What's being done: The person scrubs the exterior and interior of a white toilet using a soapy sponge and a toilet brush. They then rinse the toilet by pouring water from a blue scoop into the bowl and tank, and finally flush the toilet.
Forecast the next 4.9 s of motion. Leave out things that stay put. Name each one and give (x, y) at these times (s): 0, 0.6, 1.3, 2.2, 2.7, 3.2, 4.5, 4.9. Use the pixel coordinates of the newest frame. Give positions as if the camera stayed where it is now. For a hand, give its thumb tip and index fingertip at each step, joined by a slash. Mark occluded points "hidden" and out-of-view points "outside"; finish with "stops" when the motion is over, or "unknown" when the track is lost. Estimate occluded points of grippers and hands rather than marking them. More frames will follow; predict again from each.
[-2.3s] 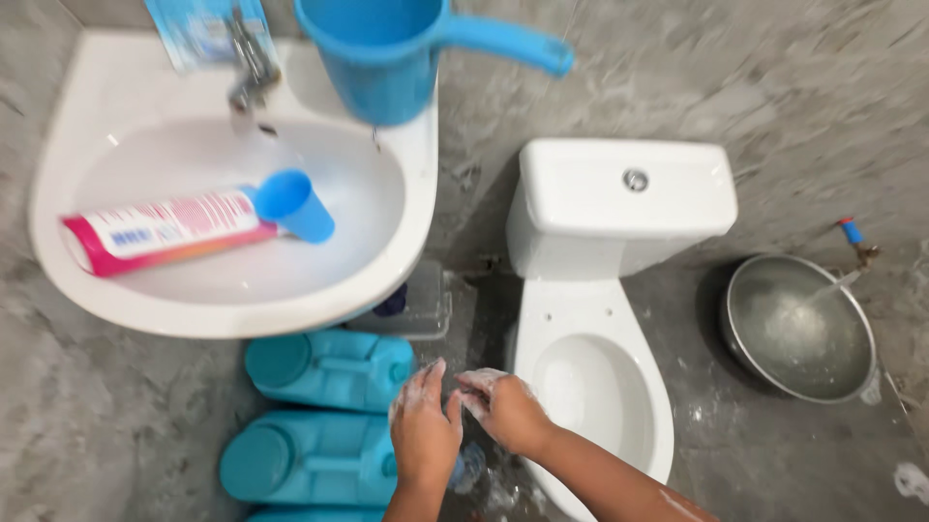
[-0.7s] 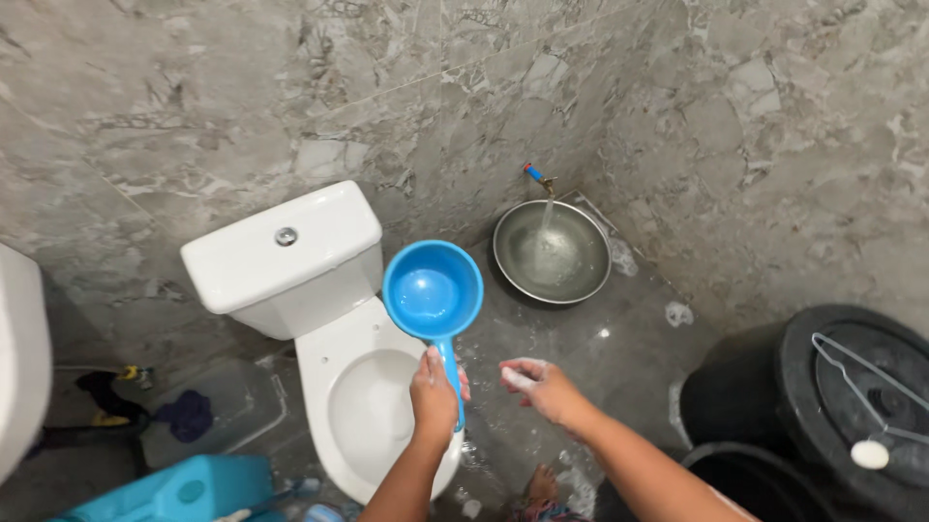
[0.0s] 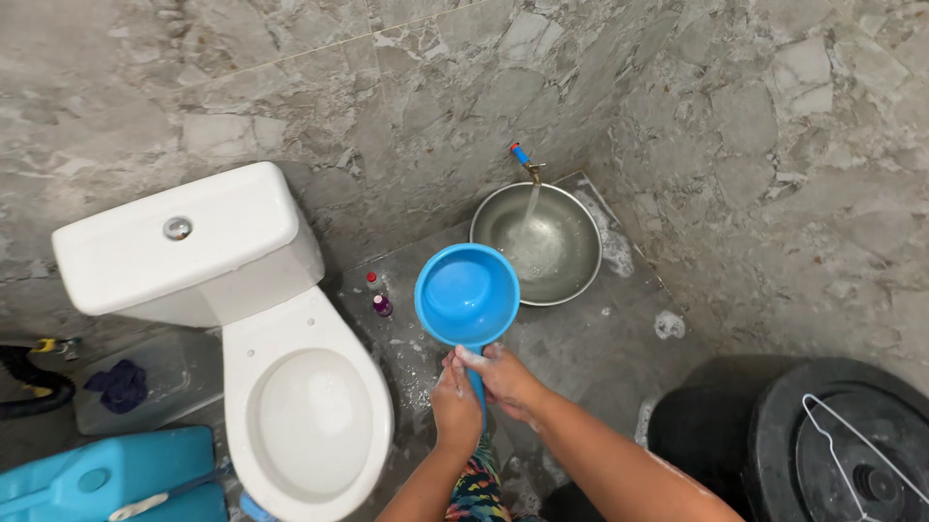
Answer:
blue plastic water scoop with handle: (466, 297) (568, 247) (579, 246) (347, 160) (107, 146) (87, 160) (199, 200) (353, 164)
left hand: (457, 357)/(463, 346) (508, 253)/(499, 248) (502, 277)/(494, 277) (371, 216)/(369, 220) (316, 211)/(293, 213) (244, 217)/(195, 214) (339, 219)/(303, 206) (338, 206)/(300, 200)
right hand: (459, 343)/(454, 357) (567, 275)/(577, 270) (577, 266)/(582, 260) (377, 196)/(368, 176) (196, 181)/(186, 173) (175, 194)/(162, 183) (251, 215)/(261, 204) (388, 188)/(392, 188)

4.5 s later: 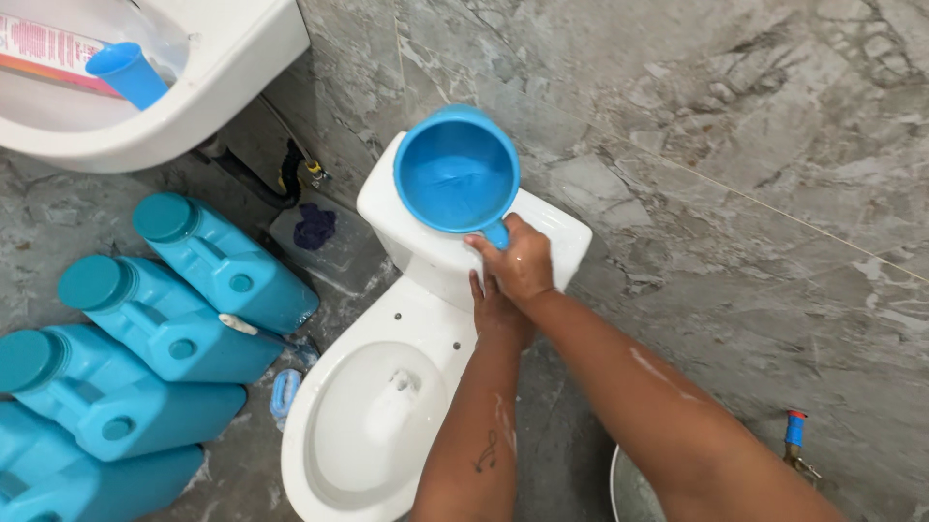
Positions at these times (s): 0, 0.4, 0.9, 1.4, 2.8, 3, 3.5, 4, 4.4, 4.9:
blue plastic water scoop with handle: (456, 173) (618, 283) (704, 401) (718, 398) outside (682, 520) (646, 329) (547, 243) (433, 262) (306, 352)
left hand: (536, 315)/(523, 263) (550, 300)/(527, 256) (548, 307)/(530, 261) (546, 312)/(525, 265) (582, 486)/(575, 462) (584, 461)/(576, 437) (570, 300)/(552, 255) (506, 246)/(493, 204) (390, 281)/(385, 266) (311, 372)/(310, 369)
right hand: (474, 239)/(493, 236) (618, 355)/(619, 354) (641, 457)/(657, 450) (664, 468)/(677, 455) outside outside (607, 410)/(624, 409) (524, 334)/(543, 322) (440, 362)/(456, 345) (357, 453)/(367, 434)

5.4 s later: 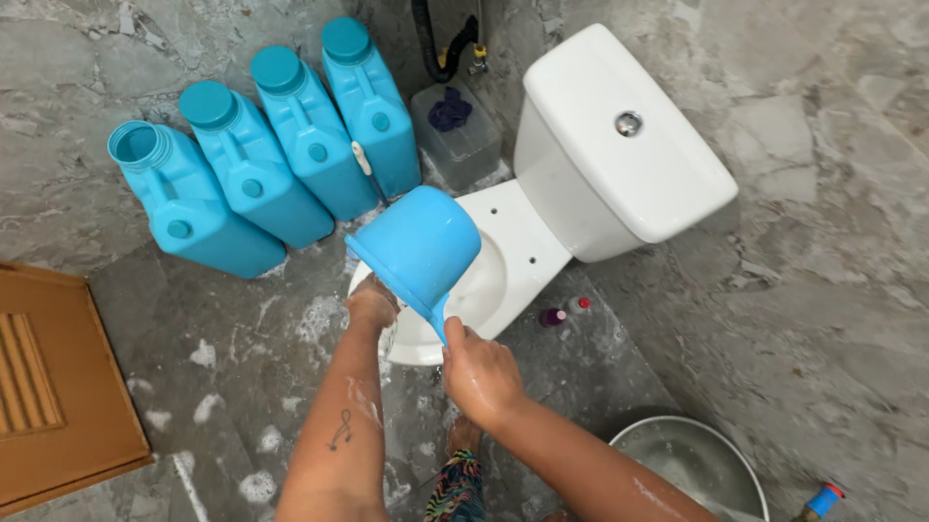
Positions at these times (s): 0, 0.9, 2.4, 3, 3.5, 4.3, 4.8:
blue plastic water scoop with handle: (417, 248) (688, 513) (530, 353) outside (613, 478) (675, 423) (718, 169)
left hand: (394, 296)/(387, 287) (624, 431)/(625, 402) (497, 355)/(497, 354) (510, 396)/(511, 376) (529, 399)/(527, 388) (574, 394)/(566, 380) (627, 269)/(614, 249)
right hand: (445, 351)/(456, 341) outside (534, 432)/(536, 423) outside (593, 513)/(601, 517) (644, 492)/(663, 474) (696, 281)/(707, 269)

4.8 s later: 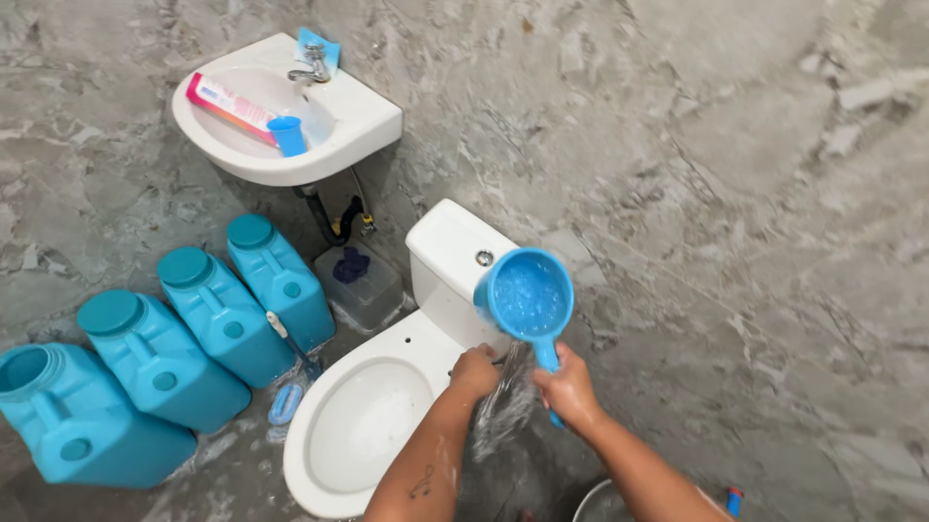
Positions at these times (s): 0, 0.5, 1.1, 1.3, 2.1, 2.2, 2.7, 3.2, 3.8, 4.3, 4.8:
blue plastic water scoop with handle: (525, 296) (469, 178) (447, 172) (444, 178) (455, 230) (441, 227) (324, 254) (291, 329) (480, 325) (546, 278) (587, 243)
left hand: (501, 369)/(491, 354) (526, 299)/(495, 285) (510, 274)/(476, 261) (506, 271)/(466, 253) (430, 265)/(426, 267) (418, 267)/(412, 269) (315, 317)/(314, 319) (301, 380)/(292, 382) (406, 392)/(420, 385) (491, 329)/(492, 328) (518, 254)/(512, 264)
right hand: (534, 373)/(539, 363) (486, 246)/(490, 233) (461, 230)/(465, 225) (467, 236)/(471, 229) (479, 272)/(488, 269) (466, 272)/(478, 268) (370, 305)/(379, 292) (362, 380)/(369, 360) (515, 380)/(525, 376) (572, 355)/(576, 337) (575, 329)/(595, 321)

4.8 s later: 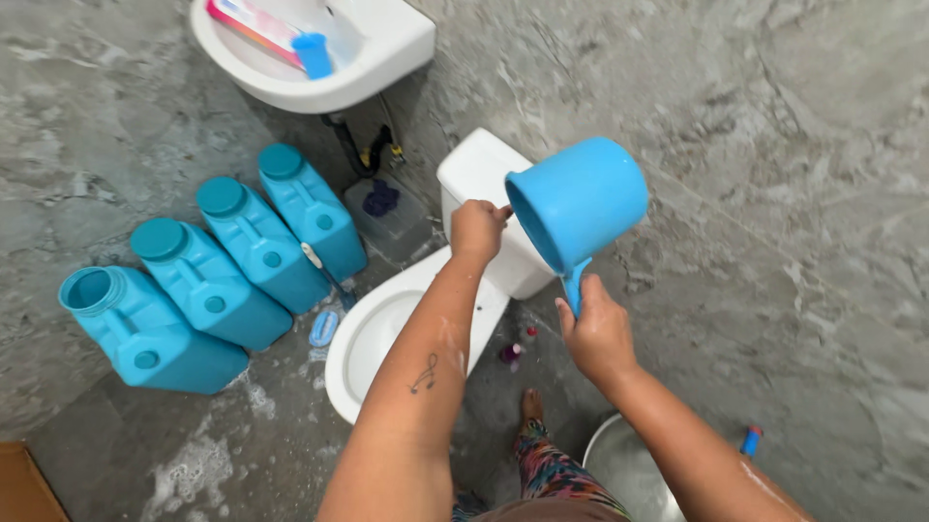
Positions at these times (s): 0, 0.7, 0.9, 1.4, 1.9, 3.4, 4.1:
blue plastic water scoop with handle: (576, 203) (651, 465) (668, 502) (642, 485) (615, 473) (308, 325) (309, 180)
left hand: (505, 212)/(499, 224) (570, 406)/(558, 394) (586, 439)/(574, 427) (570, 449)/(564, 442) (549, 447)/(543, 440) (250, 376)/(242, 372) (299, 134)/(308, 141)
right hand: (560, 298)/(581, 290) (659, 514)/(660, 505) outside (625, 505)/(639, 505) (614, 512)/(619, 511) (361, 372)/(367, 361) (325, 227)/(334, 219)

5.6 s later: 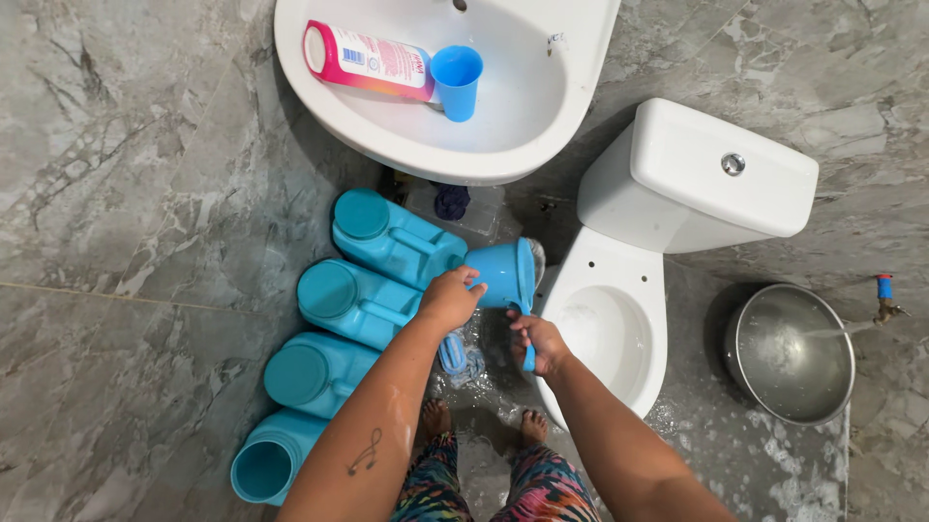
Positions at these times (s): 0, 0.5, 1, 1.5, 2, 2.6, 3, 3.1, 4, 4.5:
blue plastic water scoop with handle: (501, 276) (497, 304) (486, 282) (513, 380) (668, 496) (894, 405) outside outside outside (826, 217)
left hand: (483, 287)/(473, 273) (479, 287)/(469, 275) (472, 296)/(464, 283) (507, 320)/(500, 306) (574, 388)/(565, 371) (674, 444)/(677, 448) (734, 356)/(737, 359) (744, 325)/(747, 329) (727, 244)/(721, 255) (695, 259)/(692, 265)
right hand: (513, 326)/(511, 315) (502, 352)/(502, 345) (495, 331)/(493, 323) (531, 431)/(520, 422) outside (771, 435)/(793, 437) (852, 336)/(870, 345) (870, 303)/(884, 317) (822, 202)/(858, 207) (758, 265)/(775, 264)

